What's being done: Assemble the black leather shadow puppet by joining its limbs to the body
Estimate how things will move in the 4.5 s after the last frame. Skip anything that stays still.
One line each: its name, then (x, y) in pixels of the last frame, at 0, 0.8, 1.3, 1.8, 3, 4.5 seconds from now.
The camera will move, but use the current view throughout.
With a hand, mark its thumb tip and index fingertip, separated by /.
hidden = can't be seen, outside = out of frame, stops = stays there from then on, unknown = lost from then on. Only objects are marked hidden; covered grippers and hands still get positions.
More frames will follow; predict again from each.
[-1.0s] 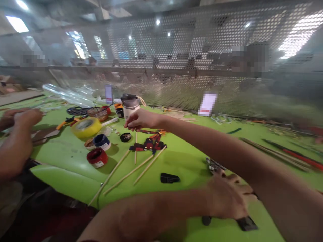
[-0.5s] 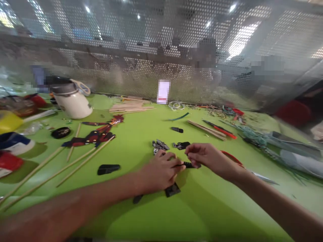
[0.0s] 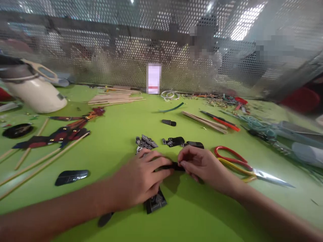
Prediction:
black leather shadow puppet body: (151, 176) (154, 187) (153, 194) (157, 194) (155, 195) (158, 198)
black leather puppet leg piece: (181, 167) (182, 168) (183, 170) (184, 169) (184, 168) (183, 175)
left hand: (163, 180)/(174, 173) (164, 170)/(170, 164) (164, 169)/(173, 163) (175, 170)/(177, 169) (178, 168)/(180, 169) (183, 170)/(184, 166)
right hand: (179, 164)/(180, 163) (180, 165)/(186, 168) (180, 162)/(185, 164) (183, 163)/(187, 162) (184, 165)/(184, 163) (184, 165)/(185, 169)

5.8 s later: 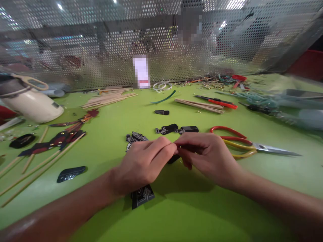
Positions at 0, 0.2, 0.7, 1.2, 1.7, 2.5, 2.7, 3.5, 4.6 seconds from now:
left hand: (173, 154)/(176, 149) (172, 152)/(175, 148) (169, 146)/(172, 143) (169, 147)/(173, 148) (166, 159)/(165, 154) (168, 157)/(168, 153) (169, 157)/(169, 152) (167, 150)/(173, 152) (167, 156)/(171, 158)
right hand: (178, 150)/(172, 154) (176, 149)/(173, 155) (173, 146)/(173, 149) (174, 148)/(172, 145) (172, 149)/(173, 149) (172, 156)/(176, 154) (172, 155)/(175, 155) (173, 151)/(172, 153) (174, 149)/(173, 152)

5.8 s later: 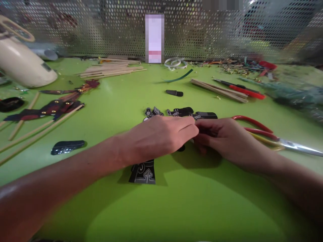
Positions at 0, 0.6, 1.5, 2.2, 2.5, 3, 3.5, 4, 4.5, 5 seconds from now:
black leather shadow puppet body: (145, 156) (147, 157) (149, 158) (151, 151) (149, 152) (149, 151) (147, 149) (147, 149) (147, 149) (150, 161)
black leather puppet leg piece: hidden hidden hidden hidden (194, 162) (215, 184) (198, 130) (199, 129) (201, 130) (201, 144)
left hand: (189, 135)/(191, 136) (192, 138)/(191, 137) (191, 138)/(188, 137) (190, 141)/(190, 138) (187, 136)/(187, 134) (177, 122)/(180, 125) (197, 131)/(189, 127) (196, 132)/(201, 131) (196, 130)/(193, 130) (181, 146)/(178, 140)
right hand: (190, 139)/(183, 137) (198, 141)/(190, 143) (193, 137)/(191, 135) (199, 142)/(192, 144) (197, 148)/(194, 156) (220, 167)/(195, 188) (206, 131)/(200, 135) (203, 132)/(196, 132) (200, 132)/(201, 136) (193, 139)/(196, 142)

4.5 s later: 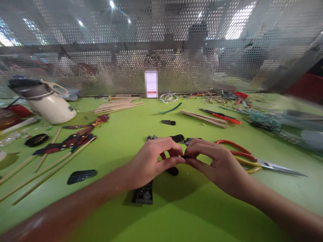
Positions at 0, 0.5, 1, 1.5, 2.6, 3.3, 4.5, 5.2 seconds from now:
black leather shadow puppet body: (146, 175) (149, 185) (155, 180) (158, 181) (163, 186) (165, 187) (165, 187) (162, 185)
black leather puppet leg piece: (186, 157) (189, 168) (191, 172) (188, 169) (183, 172) (184, 173) stops
left hand: (181, 158)/(180, 157) (175, 170)/(172, 165) (177, 157)/(177, 158) (178, 158)/(184, 153) (176, 160)/(182, 157) (176, 161)/(183, 157) (177, 161)/(183, 157) (174, 159)/(179, 161)
right hand: (185, 159)/(186, 162) (181, 165)/(186, 166) (184, 164)/(181, 162) (184, 161)/(183, 158) (180, 162)/(179, 162) (181, 163)/(179, 164) (180, 161)/(178, 162) (181, 160)/(177, 166)

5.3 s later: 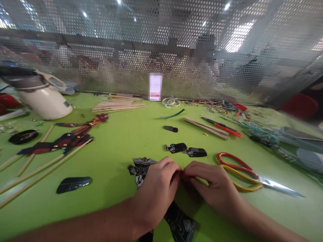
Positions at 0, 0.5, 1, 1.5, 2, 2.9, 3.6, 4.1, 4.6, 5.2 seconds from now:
black leather shadow puppet body: (166, 202) (166, 205) (168, 204) (167, 202) (160, 202) (163, 208) (168, 200) (164, 198) (167, 195) (160, 210)
black leather puppet leg piece: (191, 188) (190, 190) (193, 188) (192, 189) (190, 191) (190, 190) (189, 174) (186, 173) (191, 170) (199, 184)
left hand: (178, 171)/(185, 175) (178, 170)/(186, 178) (178, 170)/(185, 173) (175, 173)/(179, 174) (173, 172)/(178, 182) (173, 176)/(181, 182) (180, 172)/(182, 180) (180, 173)/(182, 175) (181, 166)/(182, 174) (179, 181)/(175, 191)
right hand: (187, 174)/(182, 181) (189, 177)/(183, 182) (185, 178)/(179, 167) (185, 177)/(181, 174) (188, 179)/(178, 178) (187, 178)/(179, 179) (184, 173)/(185, 170) (188, 171)/(181, 166) (190, 169)/(186, 172) (191, 182)/(188, 188)

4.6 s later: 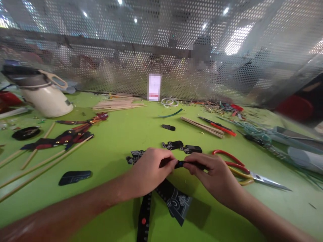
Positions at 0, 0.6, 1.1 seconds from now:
black leather shadow puppet body: (163, 187) (156, 201) (156, 198)
black leather puppet leg piece: (186, 165) (193, 178) (197, 177)
left hand: (177, 161)/(178, 169) (174, 175)/(171, 184) (177, 176)/(175, 181)
right hand: (185, 164)/(182, 167) (186, 176)/(183, 182) (188, 176)/(188, 183)

